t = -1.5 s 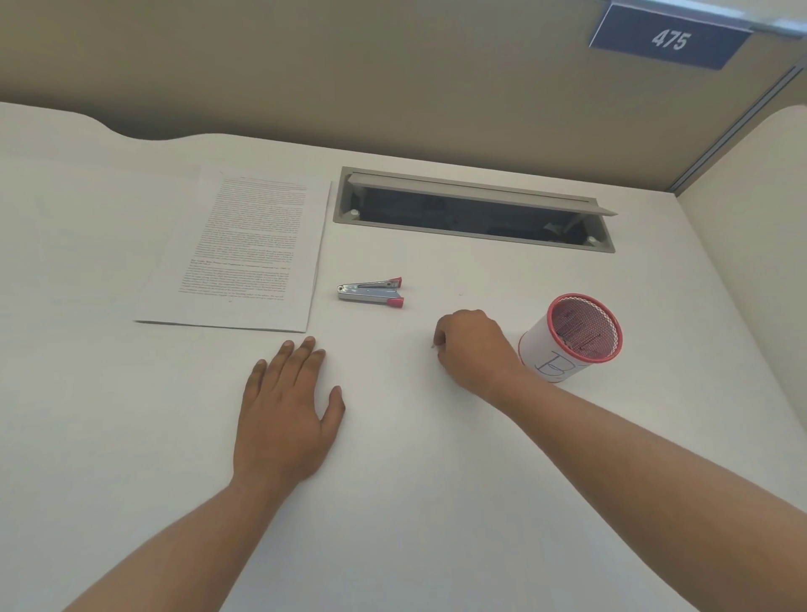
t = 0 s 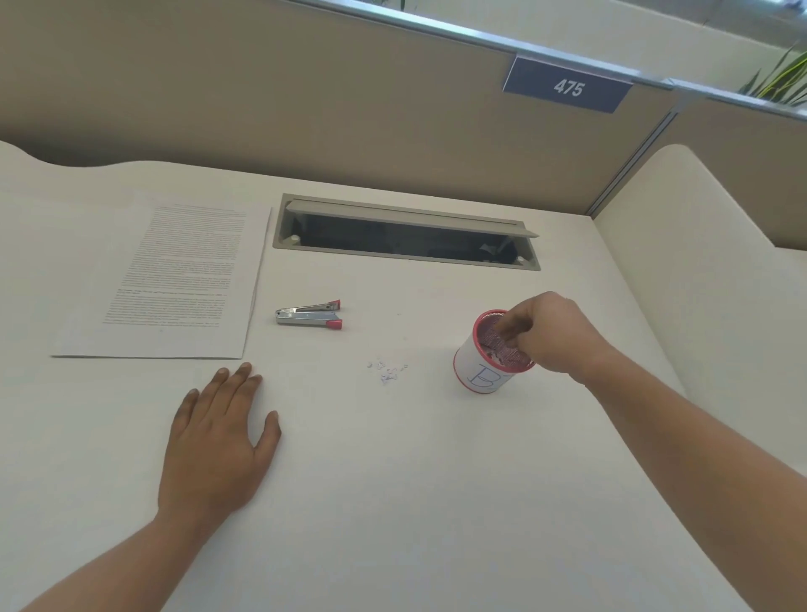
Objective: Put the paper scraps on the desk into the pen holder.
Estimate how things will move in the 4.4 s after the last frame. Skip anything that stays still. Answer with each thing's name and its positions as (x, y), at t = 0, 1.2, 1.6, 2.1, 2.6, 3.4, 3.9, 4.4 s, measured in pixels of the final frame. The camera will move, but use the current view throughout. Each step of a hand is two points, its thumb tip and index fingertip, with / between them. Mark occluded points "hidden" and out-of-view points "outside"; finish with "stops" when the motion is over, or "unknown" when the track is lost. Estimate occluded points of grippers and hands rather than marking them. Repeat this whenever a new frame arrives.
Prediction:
pinch of tiny paper scraps: (386, 370) (386, 370) (386, 370) (386, 370) (386, 370) (382, 371) (389, 370) (373, 387)
right hand: (525, 335)/(496, 333) (479, 295)/(449, 303) (421, 312)/(404, 307) (425, 360)/(401, 338) (405, 378)/(401, 374) (369, 370)/(368, 370) (396, 365)/(387, 352) (391, 382)/(376, 385)

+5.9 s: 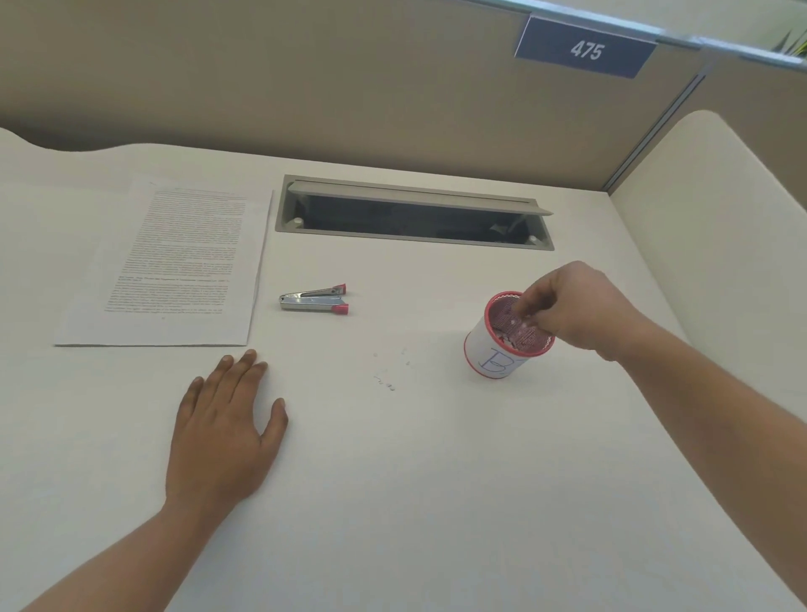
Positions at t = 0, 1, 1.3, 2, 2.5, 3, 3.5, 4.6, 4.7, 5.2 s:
few tiny paper scraps: (388, 385) (388, 385) (389, 384) (390, 384) (397, 381) (386, 385) (407, 372) (518, 320) (523, 311) hidden
right hand: (537, 320)/(515, 318) (427, 333)/(403, 340) (415, 369)/(395, 372) (394, 379)/(390, 384) (397, 381)/(399, 376) (404, 382)/(399, 386) (406, 367)/(411, 361) (543, 322)/(516, 316) (539, 311)/(520, 310) (434, 358)/(407, 361)

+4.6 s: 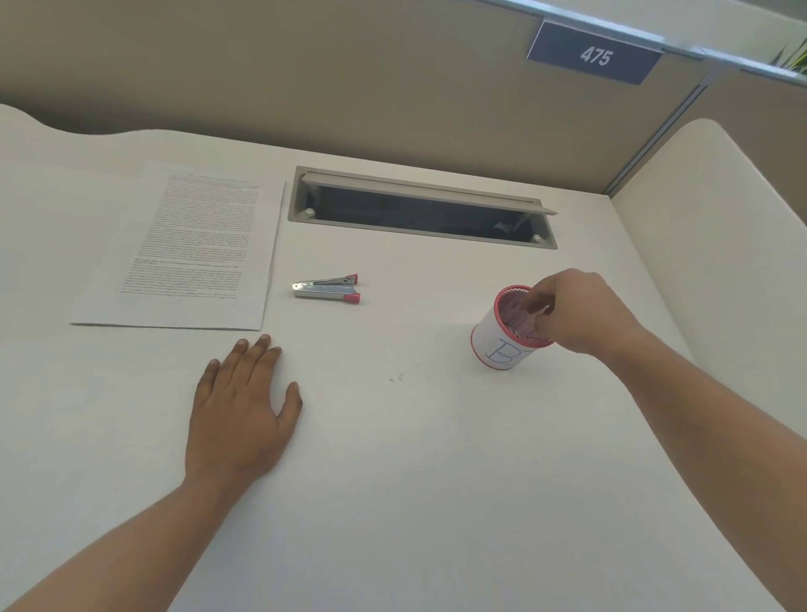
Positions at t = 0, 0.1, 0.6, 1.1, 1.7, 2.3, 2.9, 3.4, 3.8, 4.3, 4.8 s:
tiny paper flecks: (396, 377) (396, 377) (396, 377) (383, 380) (410, 357) (535, 313) hidden hidden hidden hidden hidden
right hand: (551, 315)/(524, 309) (547, 303)/(528, 303) (445, 346)/(418, 349) (401, 378)/(397, 384) (413, 356)/(415, 354) (541, 310)/(529, 308) (541, 311)/(519, 304) (434, 354)/(419, 358) (434, 370)/(415, 372) (424, 359)/(413, 360) (418, 372)/(416, 378)

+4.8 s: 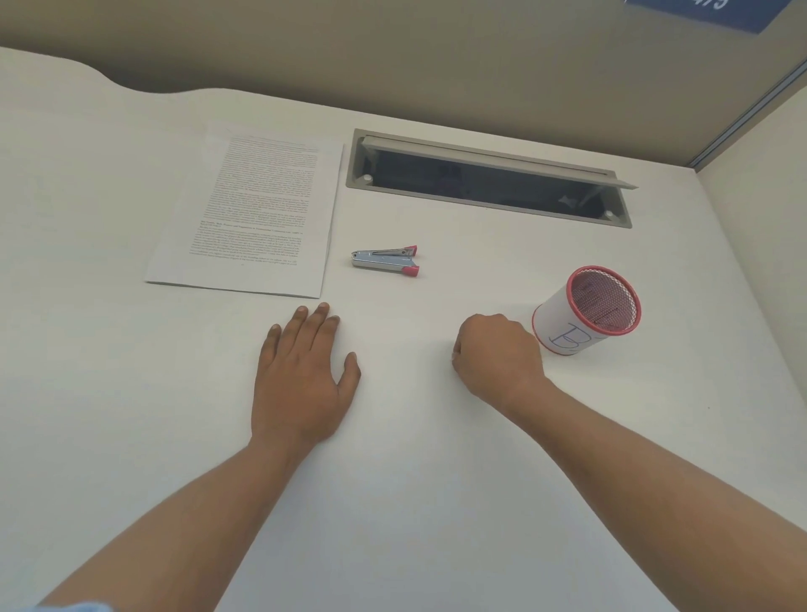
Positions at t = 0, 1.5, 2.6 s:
right hand: (477, 352)/(475, 358) (477, 343)/(481, 342) (619, 293)/(602, 295)

